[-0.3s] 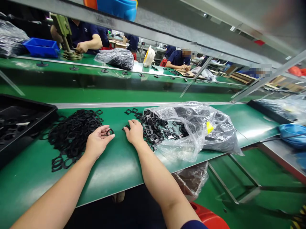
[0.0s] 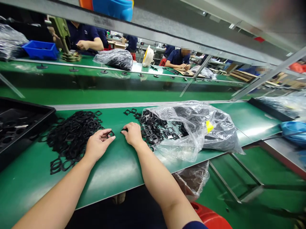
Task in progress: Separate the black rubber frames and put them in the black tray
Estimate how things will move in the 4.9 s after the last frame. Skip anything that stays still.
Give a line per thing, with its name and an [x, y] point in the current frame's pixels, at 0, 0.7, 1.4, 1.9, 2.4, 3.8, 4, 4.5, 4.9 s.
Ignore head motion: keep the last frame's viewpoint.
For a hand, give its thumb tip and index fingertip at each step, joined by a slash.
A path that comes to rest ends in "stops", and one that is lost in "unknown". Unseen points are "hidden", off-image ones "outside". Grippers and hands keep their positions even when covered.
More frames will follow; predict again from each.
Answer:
black square frame: [124, 130] [120, 131] [115, 136] [118, 129] [114, 132] [113, 133] [111, 133] stops
right hand: [121, 131]/[123, 128] [116, 131]/[117, 132] [113, 132]/[110, 131] [117, 128]/[118, 125] [115, 131]/[116, 129] [114, 132]/[115, 126] [114, 133]/[113, 128] stops

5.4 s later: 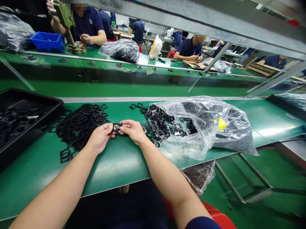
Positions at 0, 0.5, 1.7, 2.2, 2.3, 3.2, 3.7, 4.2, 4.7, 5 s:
left hand: [115, 125]/[115, 127] [115, 124]/[116, 122] [119, 130]/[121, 128] [116, 127]/[118, 122] [116, 127]/[119, 122] [117, 128]/[119, 123] [117, 128]/[118, 123] [117, 128]/[119, 123] [115, 124]/[120, 127] [120, 129]/[119, 124]

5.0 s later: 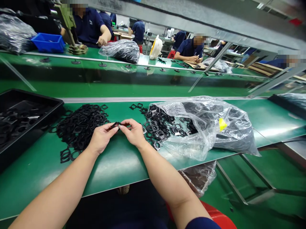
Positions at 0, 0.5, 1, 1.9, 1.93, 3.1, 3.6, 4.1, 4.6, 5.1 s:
left hand: [119, 129]/[119, 124] [119, 130]/[121, 124] [120, 131]/[122, 128] [119, 128]/[118, 125] [119, 128]/[118, 125] [118, 130]/[117, 127] [118, 129]/[115, 124] [118, 132]/[115, 129] stops

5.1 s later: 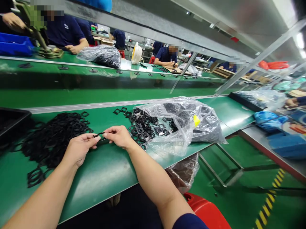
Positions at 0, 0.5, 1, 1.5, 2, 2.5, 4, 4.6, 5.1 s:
black rubber frame: [100, 137] [91, 129] outside hidden hidden hidden hidden hidden hidden
black square frame: [101, 137] [92, 128] outside hidden hidden hidden hidden hidden hidden
black rubber frame: hidden hidden hidden hidden [86, 130] [94, 133] [92, 132] [95, 139] [96, 137]
black square frame: hidden hidden hidden hidden hidden hidden [102, 133] [99, 139] [99, 137]
left hand: [102, 138]/[98, 136] [90, 129]/[89, 128] outside [93, 134]/[94, 134] [89, 131]/[89, 125] [96, 136]/[95, 127] [98, 137]/[96, 135] [93, 135]/[96, 131] [98, 140]/[100, 132]
right hand: [102, 135]/[103, 134] [107, 128]/[106, 128] [107, 132]/[105, 131] [107, 132]/[105, 131] [120, 129]/[118, 125] [102, 135]/[99, 128] [103, 131]/[106, 128] [99, 137]/[103, 134] [98, 139]/[103, 134]

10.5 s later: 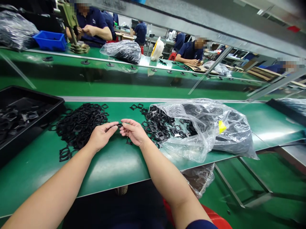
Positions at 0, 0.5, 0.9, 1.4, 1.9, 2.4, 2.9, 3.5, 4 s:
black rubber frame: [119, 126] [118, 127] [119, 127] [120, 129] [118, 126] [115, 123] [116, 125] [117, 127] [98, 118]
black square frame: [120, 126] [118, 127] [119, 127] [120, 129] [119, 126] [116, 123] [116, 125] [118, 127] [98, 118]
left hand: [118, 128]/[119, 125] [117, 125]/[121, 130] [118, 127]/[122, 131] [119, 129]/[122, 132] [118, 126]/[118, 123] [115, 126]/[116, 124] [114, 124]/[111, 118] [115, 128]/[112, 119] [101, 117]/[95, 110]
right hand: [122, 125]/[121, 122] [120, 126]/[119, 126] [120, 126]/[121, 128] [121, 125]/[123, 124] [120, 126]/[121, 126] [122, 122]/[122, 124] [119, 125]/[120, 126] [120, 128]/[121, 126] [122, 125]/[124, 124]

